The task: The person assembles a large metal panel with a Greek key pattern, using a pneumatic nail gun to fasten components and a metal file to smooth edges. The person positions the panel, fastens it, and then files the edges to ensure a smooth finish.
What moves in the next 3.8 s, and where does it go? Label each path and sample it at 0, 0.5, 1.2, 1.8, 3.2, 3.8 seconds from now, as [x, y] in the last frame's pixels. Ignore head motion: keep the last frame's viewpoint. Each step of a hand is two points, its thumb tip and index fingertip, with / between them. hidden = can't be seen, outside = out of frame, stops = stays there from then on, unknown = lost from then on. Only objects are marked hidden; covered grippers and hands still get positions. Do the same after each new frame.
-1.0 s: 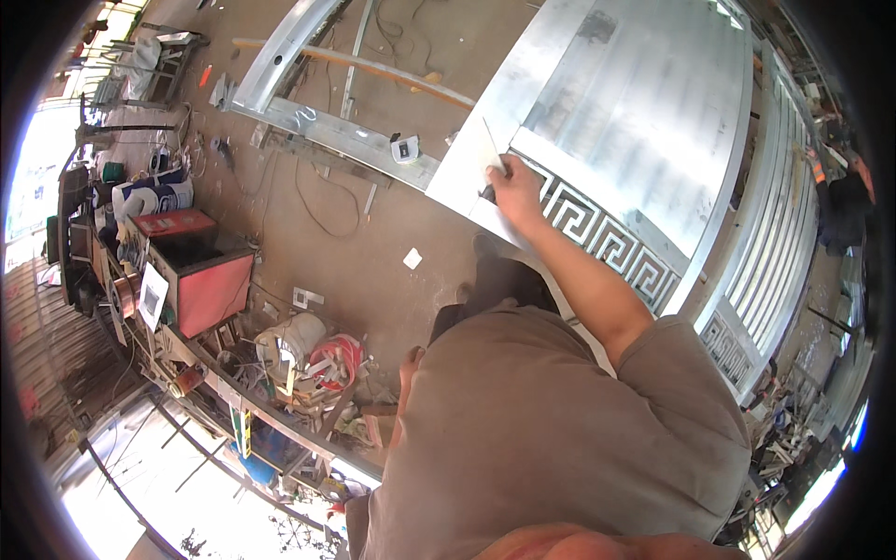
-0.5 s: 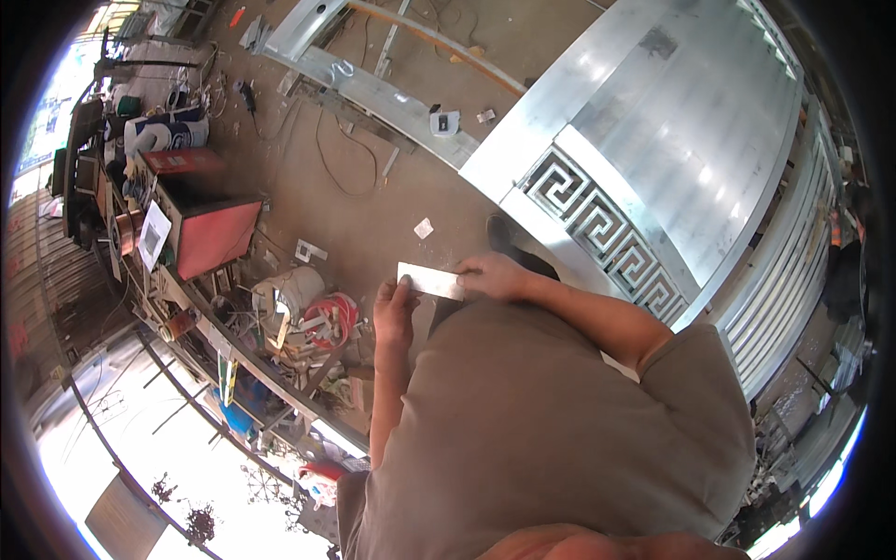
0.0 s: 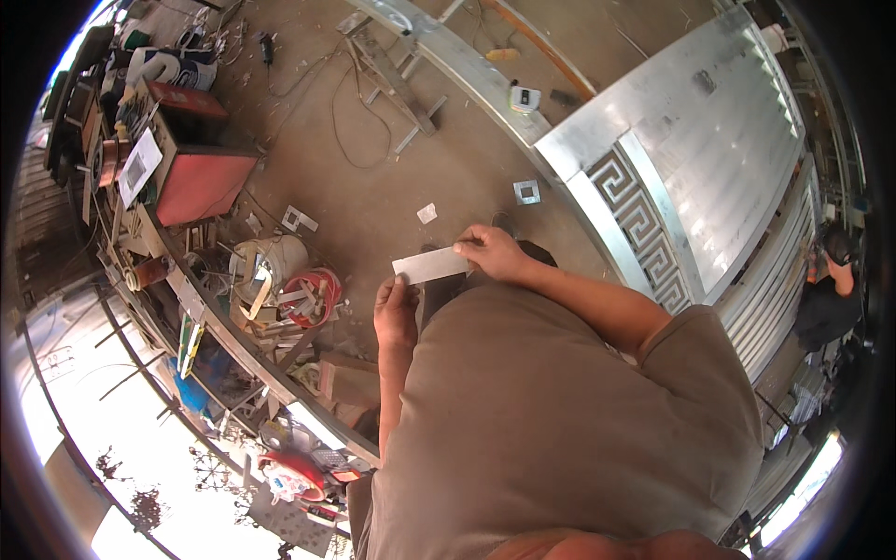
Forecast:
small flat metal strip: [430, 265] [380, 282] [266, 314] hidden hidden hidden
tea jar with cream lid: [146, 273] [146, 273] [146, 273] [146, 273] [143, 163] [210, 90]
left hand: [398, 279]/[400, 280] [347, 312]/[355, 308] [317, 313]/[329, 310] [274, 255]/[282, 257] [165, 170]/[138, 162] [229, 118]/[219, 74]
right hand: [456, 247]/[459, 250] [378, 264]/[381, 261] [298, 229]/[304, 228] [258, 187]/[264, 188] [128, 176]/[143, 146] [190, 102]/[200, 71]

